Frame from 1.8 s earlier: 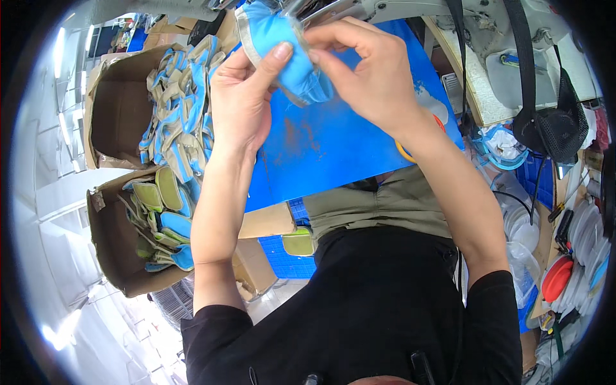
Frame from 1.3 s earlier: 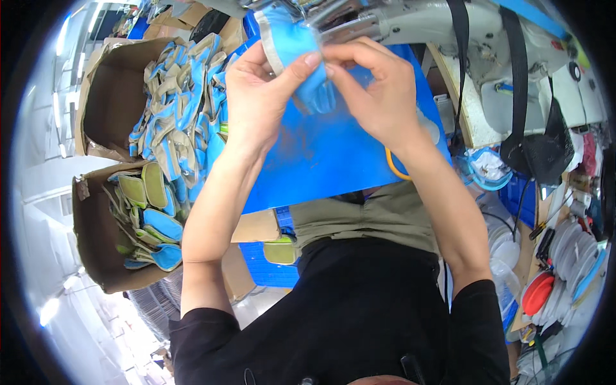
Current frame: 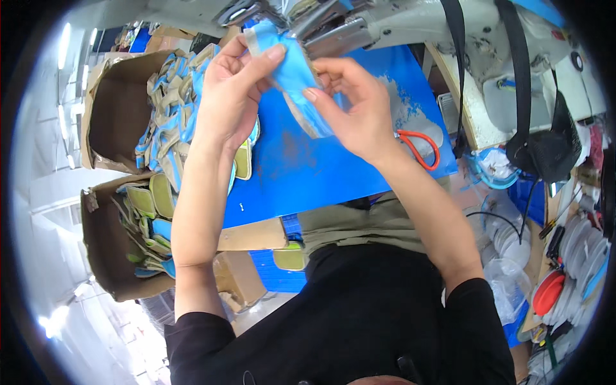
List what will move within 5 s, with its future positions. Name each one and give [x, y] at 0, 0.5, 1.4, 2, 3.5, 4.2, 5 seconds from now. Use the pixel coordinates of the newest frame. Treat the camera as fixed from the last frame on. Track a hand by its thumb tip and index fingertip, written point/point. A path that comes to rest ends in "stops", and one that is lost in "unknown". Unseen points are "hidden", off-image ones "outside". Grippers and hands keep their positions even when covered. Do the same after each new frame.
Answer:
blue and beige zip pouch with green mesh lining: [292, 77] [287, 71] [294, 70] [307, 91] [294, 101] [310, 95] [309, 100]
left hand: [276, 53]/[275, 35] [267, 52]/[278, 42] [271, 42]/[282, 38] [265, 32]/[279, 31] [282, 53]/[277, 39] [295, 46]/[289, 30] [280, 45]/[284, 33]
right hand: [308, 95]/[311, 70] [312, 92]/[315, 71] [316, 91]/[318, 72] [315, 89]/[312, 64] [301, 90]/[299, 62] [406, 18]/[399, 14] [305, 76]/[305, 65]

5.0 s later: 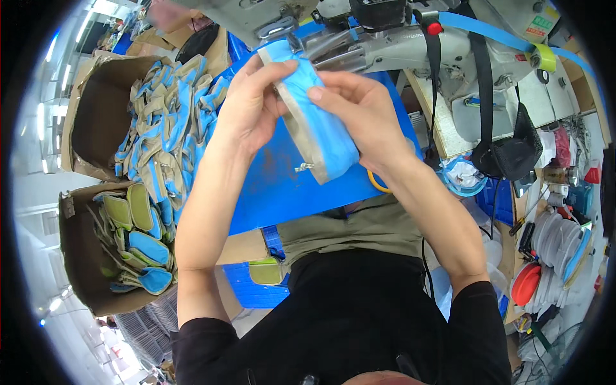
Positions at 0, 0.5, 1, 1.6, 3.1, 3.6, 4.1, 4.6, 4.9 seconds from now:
blue and beige zip pouch with green mesh lining: [310, 114] [308, 117] [303, 108] [298, 91] [252, 136] [257, 142] [262, 172] [305, 163] [306, 161]
scissors with red and yellow handles: [379, 179] [379, 179] [379, 179] [379, 179] [374, 156] [359, 168] [367, 182] [359, 165] [354, 155]
left hand: [291, 64]/[292, 52] [273, 56]/[285, 57] [285, 66]/[287, 56] [277, 46]/[285, 43] [258, 144]/[263, 138] [268, 152]/[274, 149] [284, 189]/[286, 185] [282, 151]/[270, 135] [289, 133]/[283, 128]
right hand: [313, 93]/[308, 83] [316, 96]/[308, 85] [318, 98]/[311, 84] [318, 80]/[316, 71] [389, 178]/[387, 146] [355, 198]/[357, 157] [361, 182]/[368, 157] [342, 162]/[353, 142] [314, 133]/[323, 117]

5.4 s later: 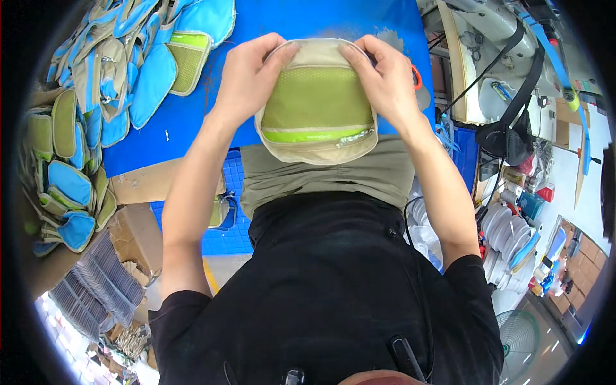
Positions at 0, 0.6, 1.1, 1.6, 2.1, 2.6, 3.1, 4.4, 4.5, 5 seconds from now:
blue and beige zip pouch with green mesh lining: [316, 102] [341, 160] [344, 177] [341, 169] [336, 172] [336, 167] [355, 163] [351, 160] [350, 161] [351, 166]
left hand: [296, 47]/[288, 58] [299, 132]/[305, 116] [275, 163]/[309, 163] [337, 145]/[339, 156] [337, 139]/[349, 149] [336, 134]/[344, 147] [333, 165]/[339, 156] [319, 160]/[329, 155] [325, 153]/[333, 159] [329, 122]/[344, 145]
right hand: [345, 52]/[353, 56] [374, 130]/[386, 143] [379, 131]/[386, 146] [374, 136]/[380, 120] [383, 133]/[389, 112] [383, 111]/[374, 104] [378, 110]/[366, 103] [407, 123]/[393, 122] [389, 132]/[385, 140] [390, 124]/[385, 144]

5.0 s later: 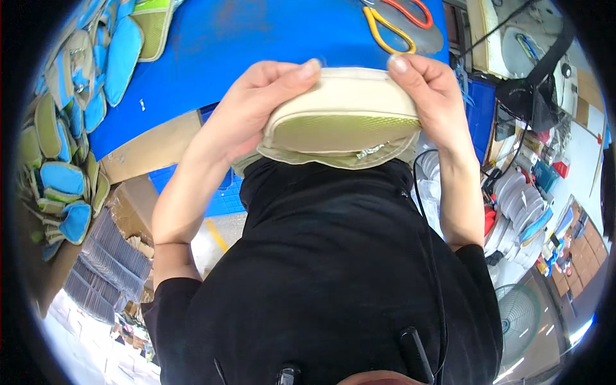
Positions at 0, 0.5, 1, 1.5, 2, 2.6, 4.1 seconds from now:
blue and beige zip pouch with green mesh lining: [341, 116] [361, 80] [343, 89] [361, 81] [355, 101] [353, 91] [334, 21]
left hand: [305, 60]/[330, 88] [298, 48]/[309, 56] [321, 39]/[351, 53] [327, 54]/[327, 30] [316, 67]/[347, 72] [313, 64]/[327, 81] [279, 25]/outside
right hand: [393, 61]/[387, 87] [445, 56]/[416, 53] [433, 60]/[397, 56] [403, 41]/[401, 70] [406, 47]/[411, 74] [409, 53]/[417, 84] [399, 51]/[421, 67]

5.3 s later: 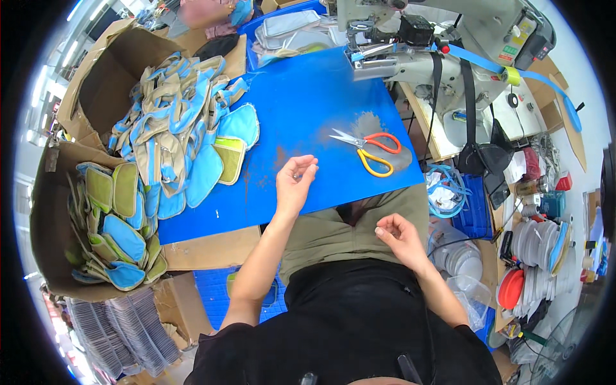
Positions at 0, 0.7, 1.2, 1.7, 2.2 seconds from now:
scissors with red and yellow handles: [368, 148] [367, 147] [380, 159] [398, 104] [383, 110]
left hand: [314, 166]/[313, 158] [356, 67]/[347, 59] [359, 65]/[353, 62] stops
right hand: [377, 231]/[379, 227] [379, 163]/[380, 138] [386, 169]/[386, 152] [425, 122]/[396, 105] [385, 124]/[383, 103]

